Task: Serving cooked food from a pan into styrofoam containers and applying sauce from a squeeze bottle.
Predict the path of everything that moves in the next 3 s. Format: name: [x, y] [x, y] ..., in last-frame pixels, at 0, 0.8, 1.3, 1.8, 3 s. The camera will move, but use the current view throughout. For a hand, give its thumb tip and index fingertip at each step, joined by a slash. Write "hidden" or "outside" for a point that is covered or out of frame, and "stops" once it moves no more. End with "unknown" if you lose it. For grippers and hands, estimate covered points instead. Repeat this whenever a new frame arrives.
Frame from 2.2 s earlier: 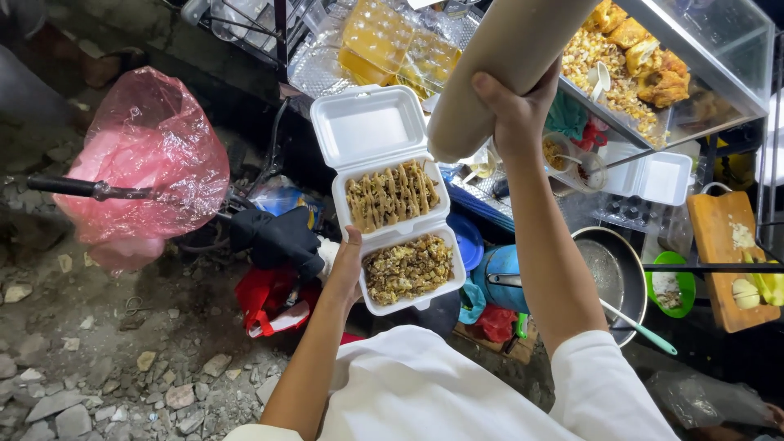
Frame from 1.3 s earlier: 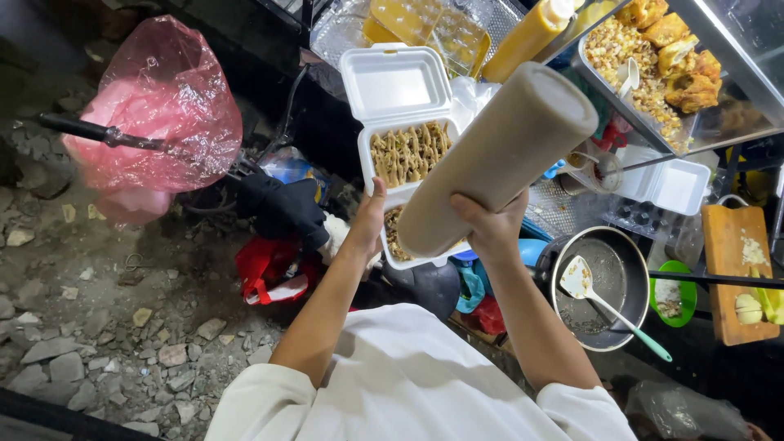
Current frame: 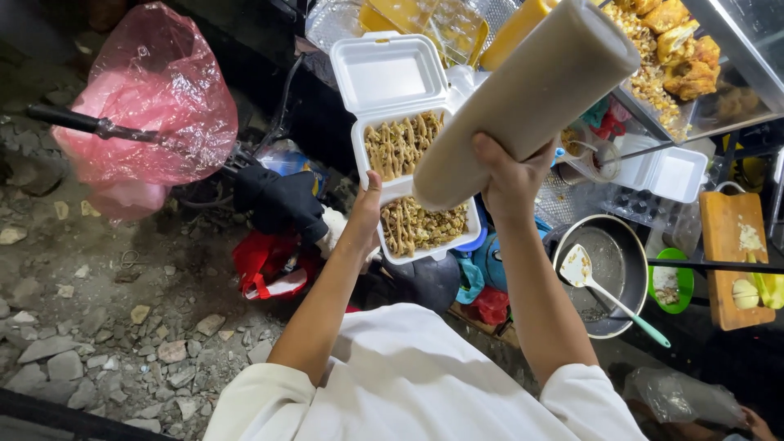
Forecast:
nested white styrofoam food containers: [402, 147] [405, 146] [408, 143] [413, 139] [249, 118]
beige sauce squeeze bottle: [524, 104] [562, 97] [582, 105] [593, 116] [416, 60]
left hand: [371, 176]/[368, 169] [367, 175]/[373, 168] [367, 169]/[374, 160] [371, 155]/[381, 154] [266, 148]/[303, 141]
right hand: [476, 144]/[529, 111] [510, 129]/[568, 99] [528, 124]/[588, 94] [545, 134]/[599, 100] [438, 37]/[408, 43]

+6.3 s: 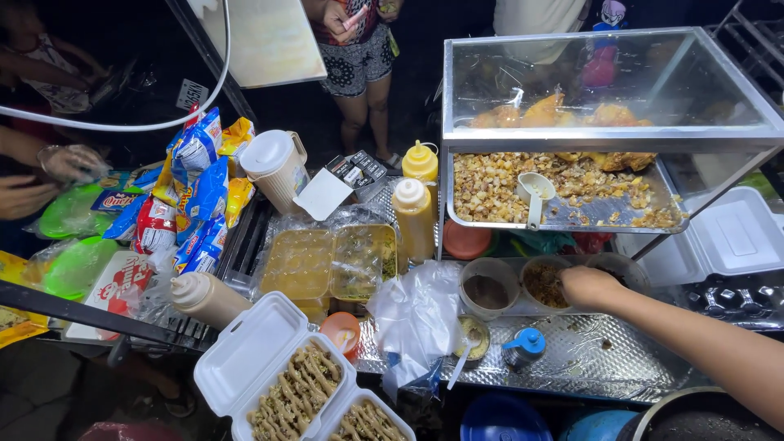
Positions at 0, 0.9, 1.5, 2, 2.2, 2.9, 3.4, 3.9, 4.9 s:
nested white styrofoam food containers: [298, 390] [328, 392] outside outside outside outside outside outside outside
left hand: outside/[252, 401] outside/[311, 417] outside outside outside outside outside outside outside
right hand: [565, 289]/[569, 290] [455, 316]/[475, 329] outside outside outside outside outside outside outside

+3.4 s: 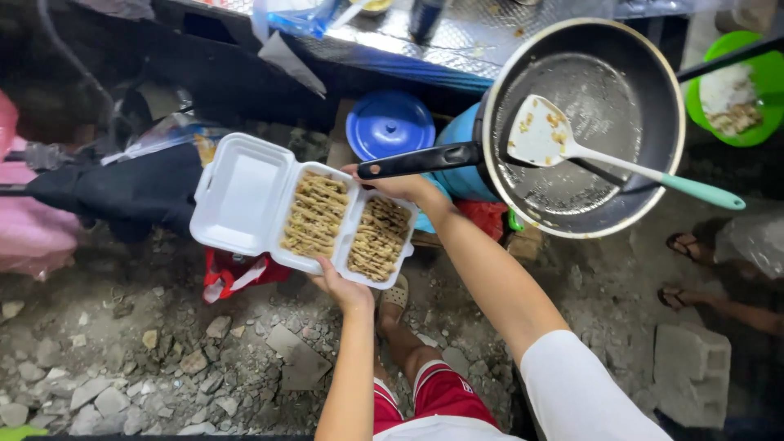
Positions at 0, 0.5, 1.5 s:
left hand: [316, 247]/[307, 253] [330, 314]/[337, 306] [514, 252]/[508, 254]
right hand: [343, 176]/[340, 169] [498, 274]/[491, 270] [526, 222]/[531, 218]

